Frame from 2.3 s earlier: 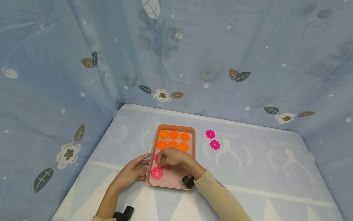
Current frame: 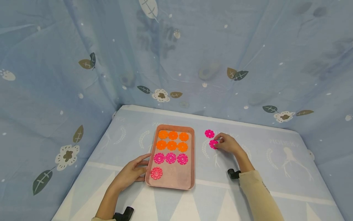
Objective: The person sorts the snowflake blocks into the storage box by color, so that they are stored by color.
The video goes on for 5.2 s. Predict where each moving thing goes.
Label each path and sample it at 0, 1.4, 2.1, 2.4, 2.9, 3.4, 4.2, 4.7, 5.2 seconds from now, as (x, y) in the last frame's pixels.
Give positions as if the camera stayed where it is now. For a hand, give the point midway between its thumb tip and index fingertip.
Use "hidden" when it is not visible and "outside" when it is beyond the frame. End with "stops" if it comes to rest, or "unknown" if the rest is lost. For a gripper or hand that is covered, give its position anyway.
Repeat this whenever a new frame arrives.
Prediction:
hot pink snowflake block: (214, 144) (214, 144) (200, 141) (190, 140) (172, 144) (165, 153) (169, 171) stops
right hand: (213, 143) (215, 140) (201, 136) (190, 136) (173, 140) (165, 148) (167, 165) (170, 158) (186, 141)

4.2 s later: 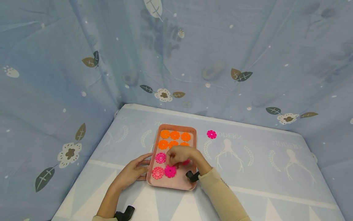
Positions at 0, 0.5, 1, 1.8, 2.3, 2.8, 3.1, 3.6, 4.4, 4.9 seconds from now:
hot pink snowflake block: (212, 134) (212, 134) (212, 134) (212, 134) (212, 135) (212, 134) (212, 134) (213, 134) (208, 136) (197, 140)
right hand: (168, 165) (172, 158) (188, 141) (210, 126) (211, 132) (210, 134) (211, 134) (214, 132) (210, 132) (199, 136)

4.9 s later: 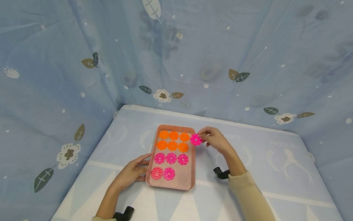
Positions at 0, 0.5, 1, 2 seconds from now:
hot pink snowflake block: (196, 140) (184, 149) (179, 162) hidden
right hand: (198, 136) (184, 144) (177, 156) unknown

